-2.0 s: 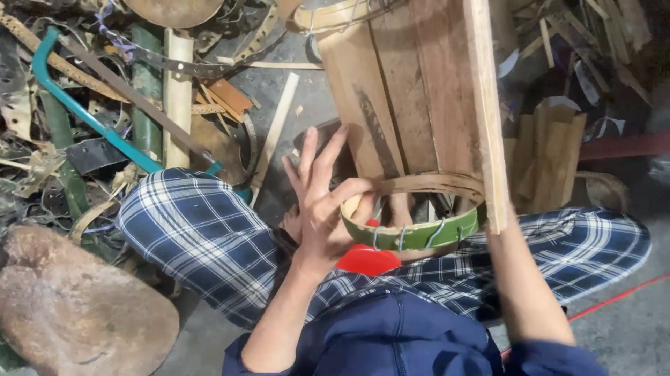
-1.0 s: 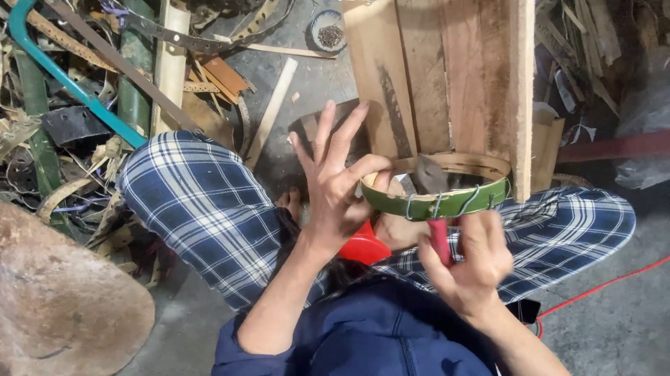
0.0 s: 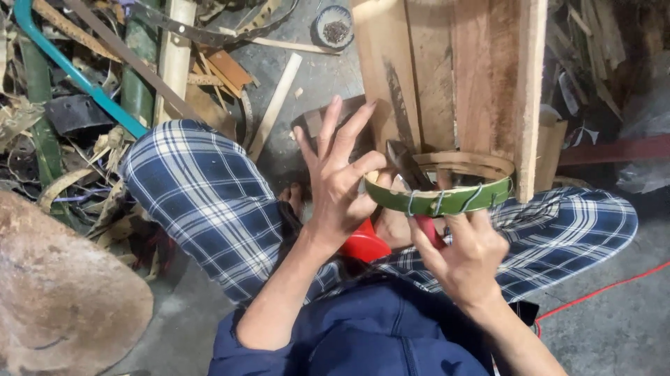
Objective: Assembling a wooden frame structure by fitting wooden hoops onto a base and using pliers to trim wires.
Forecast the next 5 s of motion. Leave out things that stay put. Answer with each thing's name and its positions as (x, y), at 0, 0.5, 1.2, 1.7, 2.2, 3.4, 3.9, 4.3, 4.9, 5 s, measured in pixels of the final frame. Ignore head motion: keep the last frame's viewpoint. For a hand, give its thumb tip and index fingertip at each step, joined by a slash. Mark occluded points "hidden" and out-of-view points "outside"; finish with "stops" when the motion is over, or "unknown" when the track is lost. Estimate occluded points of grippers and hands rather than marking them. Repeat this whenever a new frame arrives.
wooden slat frame with bamboo hoops: (446, 89) (443, 87) (467, 78) (476, 82) (500, 96) (469, 72) (458, 78) stops
red-handled pliers: (422, 196) (437, 197) (428, 180) (437, 197) (551, 205) (604, 73) (596, 76) (597, 77) (605, 78) (604, 77)
left hand: (386, 182)/(382, 179) (397, 170)/(385, 162) (380, 179)/(374, 169) (426, 171)/(452, 142) (410, 178)/(438, 163) (385, 166)/(394, 138) (394, 175)/(388, 158) (398, 177)/(387, 159) (389, 179)/(388, 161) (395, 180)/(389, 162)
right hand: (417, 223)/(440, 204) (422, 228)/(455, 196) (424, 215)/(457, 178) (429, 220)/(455, 185) (506, 231)/(519, 208) (566, 110)/(548, 88) (552, 119)/(538, 83) (551, 119)/(545, 86) (558, 125)/(553, 89) (558, 127)/(549, 91)

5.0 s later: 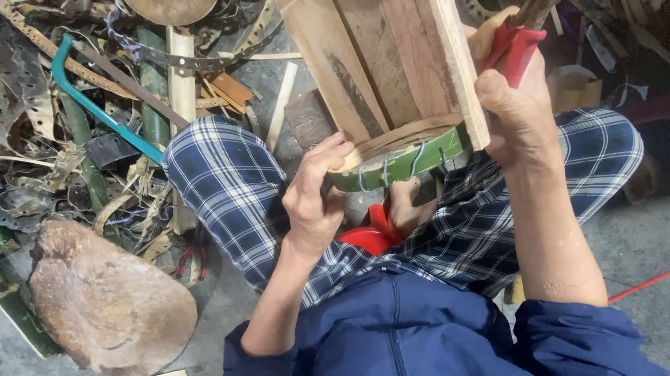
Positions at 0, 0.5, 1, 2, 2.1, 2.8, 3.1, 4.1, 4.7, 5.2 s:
wooden slat frame with bamboo hoops: (384, 69) (383, 75) (383, 74) (384, 89) (385, 87) (396, 89) (396, 90) (385, 96) (390, 82) (390, 67)
red-handled pliers: (521, 33) (514, 45) (566, 192) (443, 176) (411, 179) (420, 185) (415, 188) (441, 168) (569, 147) (523, 42)
left hand: (357, 175)/(343, 160) (361, 184)/(345, 163) (353, 185)/(342, 163) (351, 187)/(348, 170) (348, 190)/(348, 170) (352, 182)/(348, 166) (353, 181)/(348, 166) (345, 187)/(350, 165) (355, 189)/(353, 166) (358, 187)/(352, 168)
right hand: (479, 95)/(483, 58) (477, 101)/(479, 64) (513, 231)/(508, 160) (432, 205)/(443, 181) (425, 204)/(437, 184) (425, 202)/(435, 179) (423, 200)/(432, 178) (432, 195)/(444, 182) (513, 187)/(520, 165) (496, 101)/(489, 76)

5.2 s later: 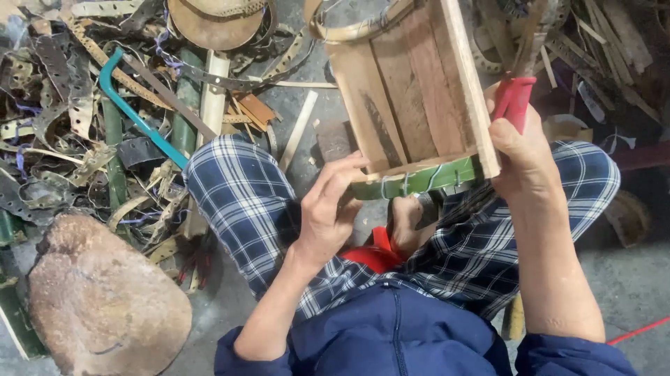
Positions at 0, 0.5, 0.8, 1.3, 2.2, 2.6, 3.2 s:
wooden slat frame with bamboo hoops: (406, 94) (431, 95) (446, 84) (435, 95) (398, 104) (386, 114) (398, 115)
red-handled pliers: (518, 81) (531, 73) (525, 93) (526, 87) (498, 94) (511, 108) (585, 144)
left hand: (370, 197)/(367, 178) (367, 167)/(387, 166) (388, 171)/(410, 139) (413, 184)/(402, 169) (349, 37)/(328, 36) (320, 48)/(318, 61) (312, 77)/(316, 68)
right hand: (496, 127)/(490, 109) (526, 106)/(506, 97) (525, 104)/(504, 97) (523, 111)/(501, 107) (474, 146)/(469, 122) (482, 160)/(481, 133) (519, 189)/(540, 156)

